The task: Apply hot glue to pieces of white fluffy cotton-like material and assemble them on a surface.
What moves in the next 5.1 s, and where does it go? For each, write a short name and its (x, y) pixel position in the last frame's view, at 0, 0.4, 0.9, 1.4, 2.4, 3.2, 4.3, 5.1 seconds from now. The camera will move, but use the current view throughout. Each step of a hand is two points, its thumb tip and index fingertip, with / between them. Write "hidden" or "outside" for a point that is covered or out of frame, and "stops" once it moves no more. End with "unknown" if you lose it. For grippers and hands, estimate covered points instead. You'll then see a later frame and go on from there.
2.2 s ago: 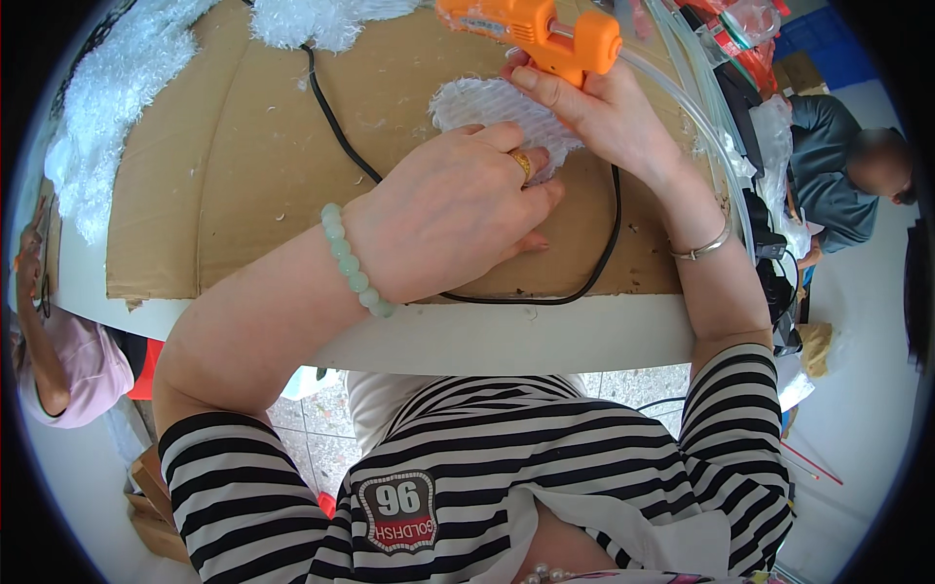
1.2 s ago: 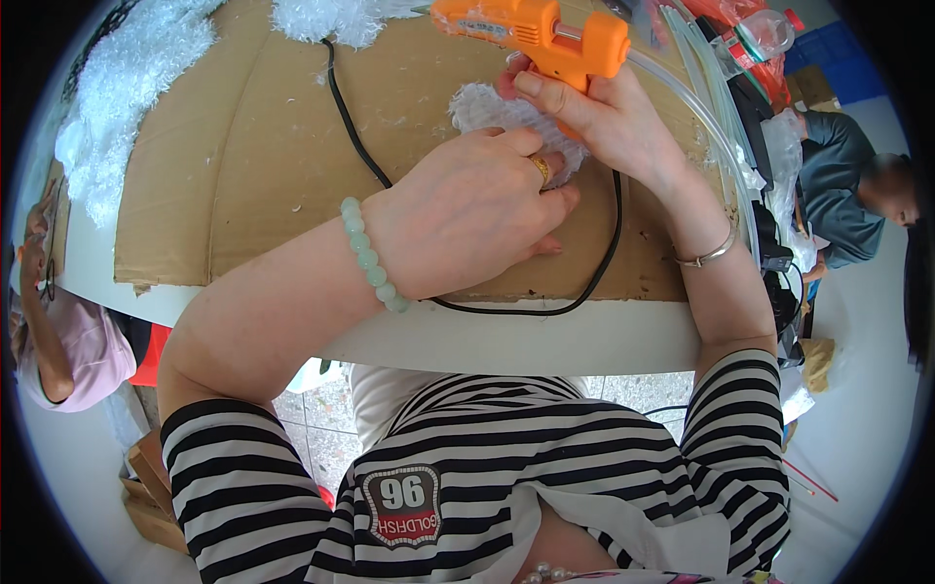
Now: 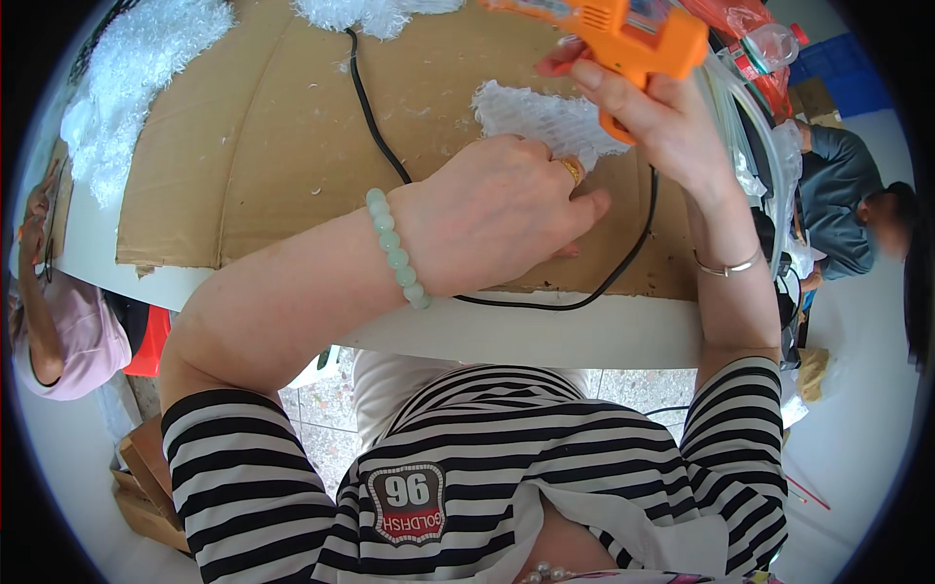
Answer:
orange hot glue gun: (621, 29) (618, 119) (607, 111) (609, 120) (621, 138) (626, 142) (710, 105) (621, 78)
small white fluffy fabric piece: (546, 121) (535, 130) (529, 130) (530, 132) (527, 126) (531, 123) (544, 127) (533, 132)
left hand: (551, 249)/(585, 199) (545, 257)/(568, 206) (547, 256)/(566, 207) (548, 261)/(568, 211) (549, 265)/(565, 214) (551, 254)/(569, 207) (544, 241)/(566, 196) (407, 84)/(409, 73)
right hand: (577, 79)/(560, 54) (609, 170)/(610, 135) (598, 160)/(608, 131) (603, 168)/(608, 140) (619, 189)/(615, 156) (630, 196)/(625, 147) (665, 96)/(641, 88) (599, 88)/(562, 88)

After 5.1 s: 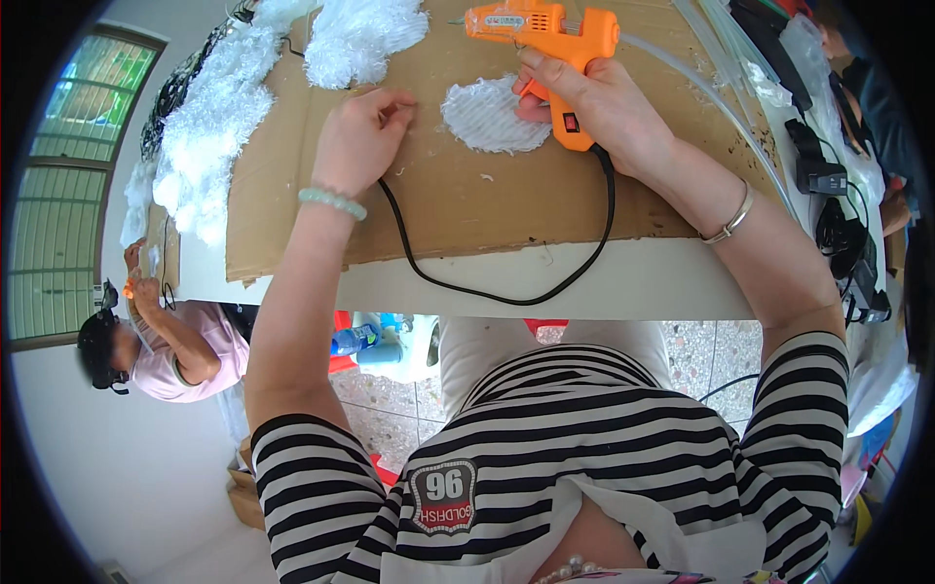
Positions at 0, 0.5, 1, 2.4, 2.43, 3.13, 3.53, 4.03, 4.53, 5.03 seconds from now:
orange hot glue gun: (552, 35) (549, 39) (545, 41) (554, 37) (559, 34) (666, 101) (643, 111) (643, 117) (653, 121) (650, 128)
small white fluffy fabric piece: (497, 114) (503, 113) (496, 117) (512, 115) (512, 115) (531, 106) stops
left hand: (404, 110)/(405, 101) (458, 109)/(455, 101) (453, 92)/(451, 86) (475, 136)/(477, 125) (474, 135)/(476, 125) (474, 94)/(492, 91) (473, 102)/(500, 98) (462, 102)/(500, 97) (471, 107)/(494, 104) (472, 105)/(497, 100)
right hand: (524, 55)/(516, 66) (519, 62)/(511, 68) (512, 67)/(507, 74) (521, 53)/(507, 63) (524, 46)/(509, 57) (648, 141)/(652, 119) (631, 158)/(643, 137) (633, 162)/(641, 132) (643, 168)/(652, 143) (642, 178)/(645, 137)

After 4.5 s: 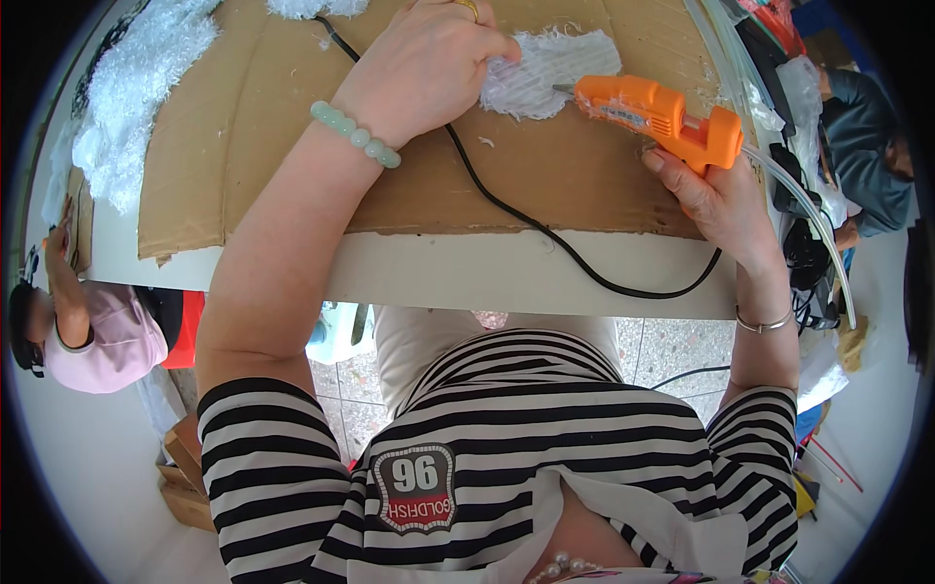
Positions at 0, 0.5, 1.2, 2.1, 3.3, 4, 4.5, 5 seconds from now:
orange hot glue gun: (666, 117) (663, 124) (625, 104) (721, 70) (620, 26) (602, 35) (575, 25) (587, 21)
small white fluffy fabric piece: (544, 70) (545, 69) (541, 61) (533, 68) (517, 68) (514, 56) (524, 62) (519, 55)
left hand: (473, 58)/(499, 60) (474, 56)/(503, 57) (464, 50)/(501, 57) (451, 32)/(482, 26) (463, 57)/(461, 42) (469, 70)/(462, 56) (483, 96)/(473, 61) (480, 79)/(472, 64)
right hand: (650, 161)/(656, 137) (649, 172)/(650, 130) (615, 156)/(627, 124) (717, 94)/(682, 112) (587, 4)/(569, 14) (580, 3)/(561, 10) outside/(547, 8) (558, 2)/(546, 18)

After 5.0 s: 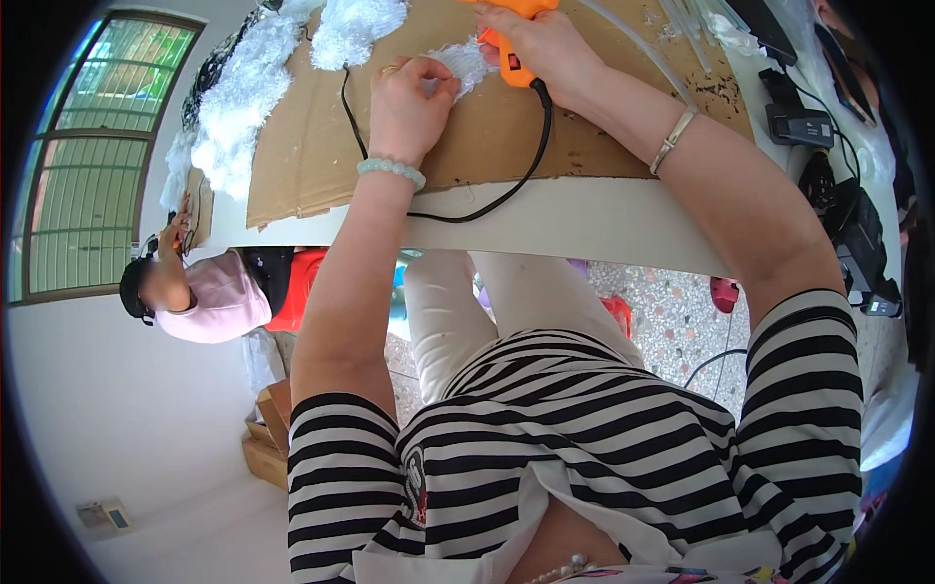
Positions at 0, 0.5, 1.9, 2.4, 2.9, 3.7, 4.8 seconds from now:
orange hot glue gun: (514, 18) (523, 18) (534, 21) (535, 22) (535, 26) (533, 22) (534, 14)
small white fluffy fabric piece: (465, 64) (463, 61) (440, 71) stops
left hand: (453, 89)/(443, 80) (455, 97)/(472, 81) (426, 116)/(419, 103) (438, 93)/(434, 86) (402, 111)/(400, 88) (412, 113)/(413, 101) (399, 81)/(416, 66)

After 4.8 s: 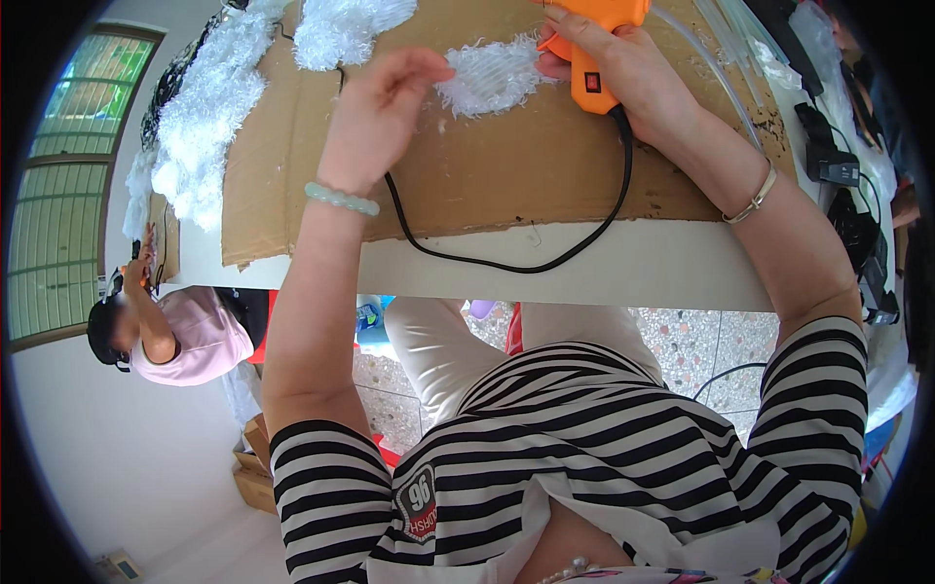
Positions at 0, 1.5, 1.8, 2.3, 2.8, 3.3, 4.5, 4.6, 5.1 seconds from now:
orange hot glue gun: (596, 20) outside (701, 4) (708, 41) (709, 43) (749, 12) (674, 48) (676, 48) (687, 52)
small white fluffy fabric piece: (491, 76) (540, 64) (543, 64) (565, 57) stops
left hand: (419, 85)/(441, 68) (476, 79)/(516, 57) (481, 70)/(514, 52) (539, 57)/(541, 53) (562, 75)/(549, 58) (555, 78)/(548, 64) (546, 78)/(550, 58) stops
right hand: (547, 11)/(544, 20) outside (667, 14)/(655, 27) (708, 72)/(691, 74) (700, 80)/(692, 57) (751, 53)/(723, 39) (662, 82)/(675, 66) (666, 82)/(677, 64) (677, 88)/(694, 78)

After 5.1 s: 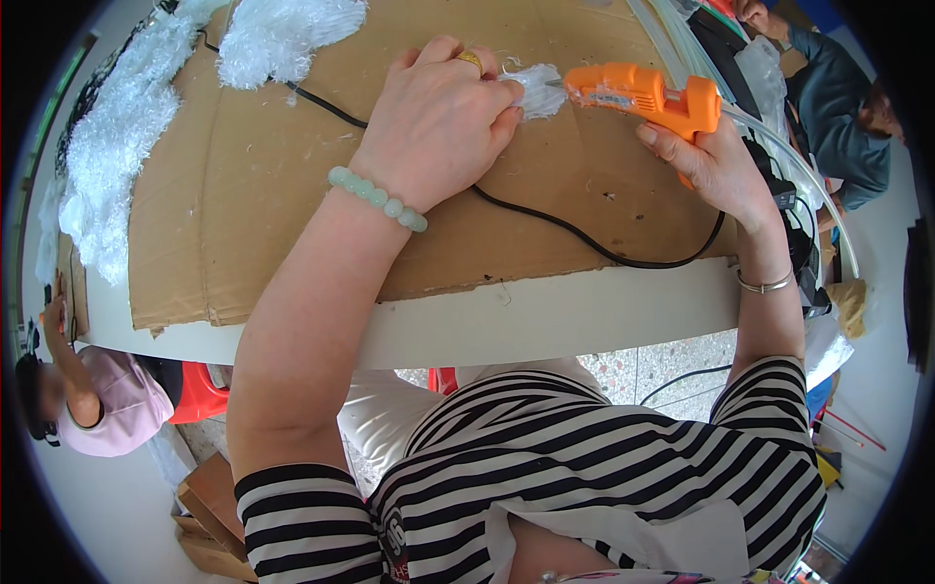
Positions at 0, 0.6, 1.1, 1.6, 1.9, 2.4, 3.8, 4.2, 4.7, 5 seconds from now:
orange hot glue gun: (652, 95) (646, 95) (654, 98) (645, 107) (634, 109) (648, 110) (746, 63) (692, 46) (666, 70) (664, 75)
small white fluffy fabric piece: (535, 92) (532, 93) (528, 95) (514, 98) (510, 97) (514, 99) (518, 96) (506, 98) (524, 86) (509, 85)
left hand: (502, 110)/(506, 93) (501, 109)/(507, 92) (485, 92)/(507, 69) (456, 84)/(489, 66) (454, 83)/(488, 67) (452, 83)/(488, 67) (467, 89)/(492, 67) (467, 77)/(458, 74) (496, 112)/(489, 105) (471, 105)/(463, 96)
right hand: (641, 132)/(650, 119) (635, 132)/(645, 117) (644, 136)/(652, 124) (637, 144)/(644, 127) (626, 150)/(631, 132) (638, 151)/(645, 131) (735, 94)/(708, 106) (680, 43)/(649, 61) (642, 44)/(621, 63) (639, 45)/(617, 67)

